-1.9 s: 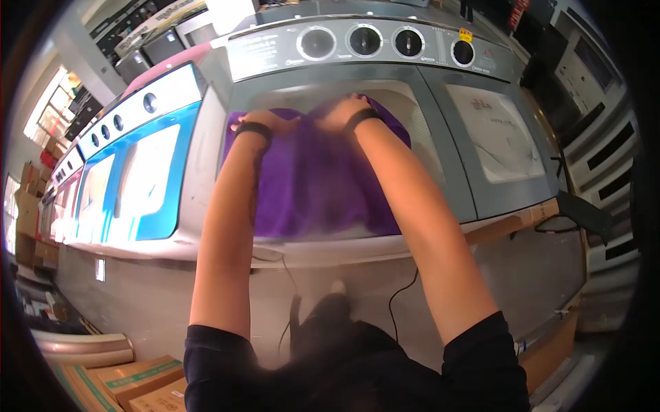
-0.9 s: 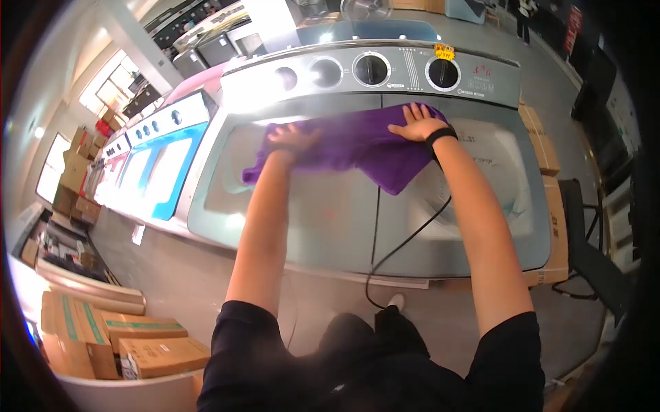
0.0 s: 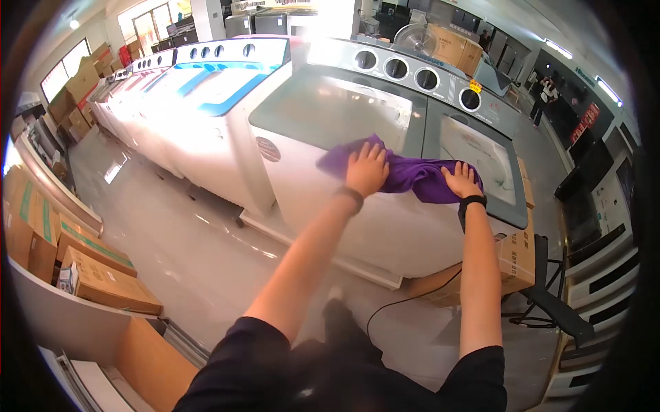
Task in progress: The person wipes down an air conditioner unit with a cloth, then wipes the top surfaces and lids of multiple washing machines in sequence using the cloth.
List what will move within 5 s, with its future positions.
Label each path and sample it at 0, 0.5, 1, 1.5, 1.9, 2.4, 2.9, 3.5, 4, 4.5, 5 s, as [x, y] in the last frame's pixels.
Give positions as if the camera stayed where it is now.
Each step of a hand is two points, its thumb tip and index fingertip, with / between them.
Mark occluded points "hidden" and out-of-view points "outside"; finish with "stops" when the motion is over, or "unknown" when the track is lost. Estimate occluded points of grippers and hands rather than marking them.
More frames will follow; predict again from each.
purple cloth: [405, 173] [385, 170] [327, 142] [225, 112] [201, 121] [178, 115] [157, 108] [133, 107] [123, 112] [110, 108] [105, 105]
left hand: [385, 165]/[383, 151] [356, 173]/[359, 157] [295, 143]/[295, 130] [195, 97]/[201, 99] [170, 127]/[172, 127] [156, 129]/[160, 131] [137, 122]/[140, 123] [118, 115]/[122, 116] [108, 119]/[110, 122] [101, 115]/[102, 118] [97, 106]/[97, 108]
right hand: [442, 169]/[459, 164] [409, 153]/[425, 145] [342, 116]/[353, 109] [242, 84]/[248, 86] [205, 96]/[214, 91] [172, 95]/[178, 87] [153, 92]/[153, 85] [137, 92]/[135, 89] [127, 98]/[126, 97] [111, 96]/[111, 95] [111, 91]/[112, 90]

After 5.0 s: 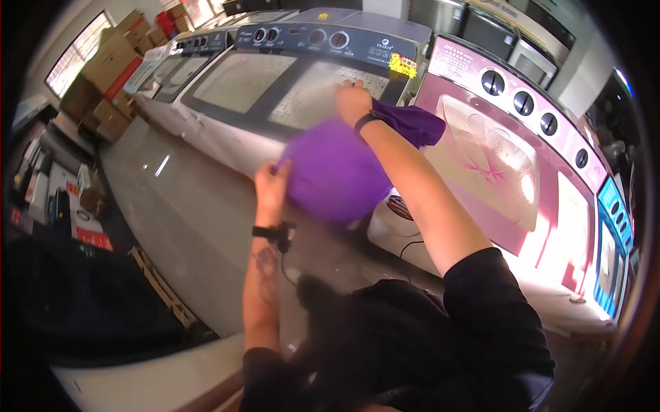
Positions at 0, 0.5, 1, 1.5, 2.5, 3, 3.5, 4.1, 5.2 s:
purple cloth: [340, 165] [296, 131] [279, 118] [252, 87] [242, 75] [213, 100] [224, 101] [255, 82] [244, 79]
left hand: [288, 161]/[285, 170] [270, 131]/[260, 116] [256, 94]/[258, 86] [236, 73]/[237, 64] unknown
right hand: [342, 98]/[341, 95] [307, 123]/[325, 102] [290, 101]/[297, 104] [265, 69]/[274, 65] [245, 78]/[265, 68] [211, 107]/[231, 97] [245, 93]/[267, 92] [274, 61]/[292, 64] [259, 82]/[280, 75]

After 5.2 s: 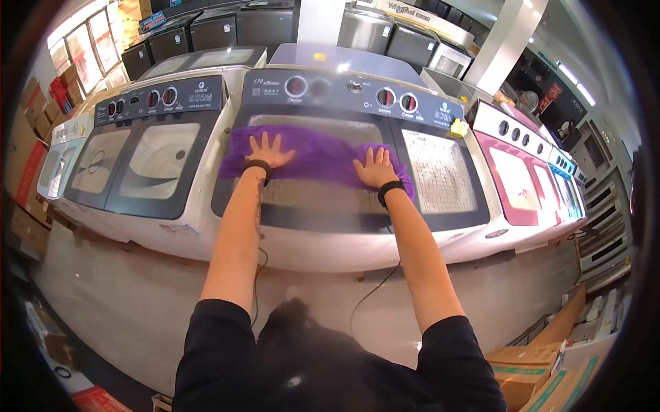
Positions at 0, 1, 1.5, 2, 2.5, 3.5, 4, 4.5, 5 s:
purple cloth: [320, 157] [320, 225] [320, 223] [325, 211] [324, 173] [323, 145] [330, 170] [334, 211] [330, 204]
left hand: [295, 153]/[277, 135] [290, 218]/[270, 188] [273, 207]/[250, 182] [272, 186]/[253, 164] [287, 129]/[263, 125] [290, 119]/[269, 106] unknown

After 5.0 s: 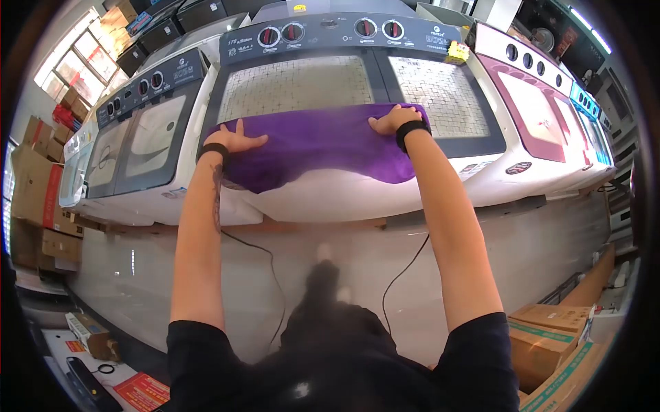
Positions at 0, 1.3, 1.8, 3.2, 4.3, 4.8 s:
purple cloth: [318, 142] [310, 91] [313, 99] [311, 120] [310, 94] [316, 121]
left hand: [261, 133]/[237, 131] [269, 65]/[248, 66] [268, 101]/[246, 91] [266, 95]/[240, 81] [268, 85]/[251, 81] [268, 134]/[250, 117]

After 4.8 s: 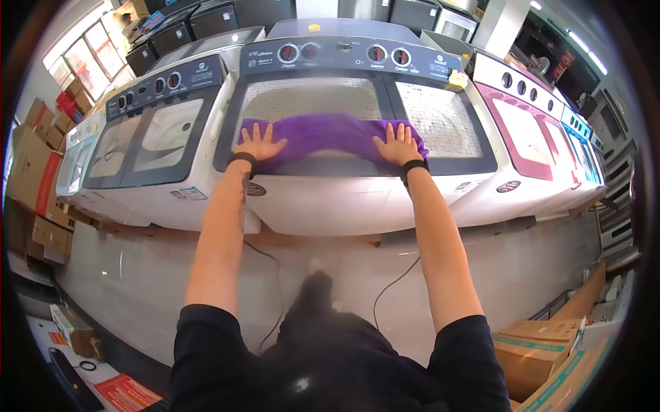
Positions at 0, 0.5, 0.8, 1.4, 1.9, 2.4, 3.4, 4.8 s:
purple cloth: [330, 136] [326, 139] [327, 130] [329, 102] [330, 101] [338, 113] [339, 128] [334, 113]
left hand: [286, 144]/[268, 126] [291, 133]/[267, 119] [291, 111]/[264, 98] [292, 72]/[270, 67] [292, 79]/[274, 72] [292, 118]/[271, 106] stops

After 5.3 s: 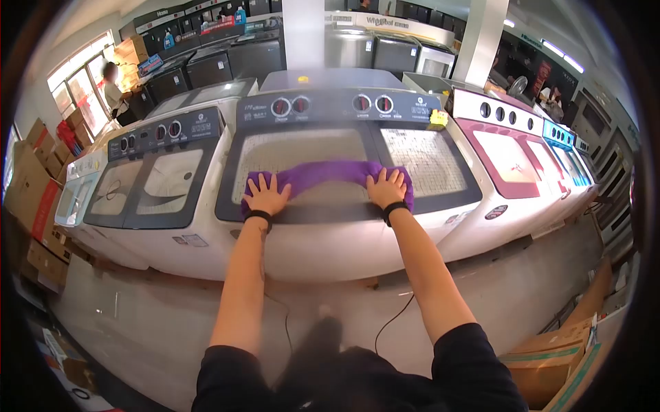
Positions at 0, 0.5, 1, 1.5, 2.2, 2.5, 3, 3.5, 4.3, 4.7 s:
purple cloth: [328, 172] [323, 151] [318, 143] [321, 144] [326, 193] [326, 204] [325, 191] [321, 161] [322, 164] hidden
left hand: [289, 187]/[272, 176] [289, 158]/[273, 150] [284, 133]/[266, 125] [285, 137]/[266, 127] [284, 197]/[263, 179] [281, 199]/[260, 188] [280, 161]/[260, 152] [281, 131]/[263, 126] [283, 155]/[264, 146] unknown
right hand: [369, 178]/[386, 169] [359, 150]/[375, 142] [355, 126]/[374, 118] [358, 131]/[374, 122] [369, 193]/[388, 174] [373, 192]/[391, 181] [364, 159]/[387, 149] [353, 127]/[373, 121] [361, 153]/[377, 143] unknown

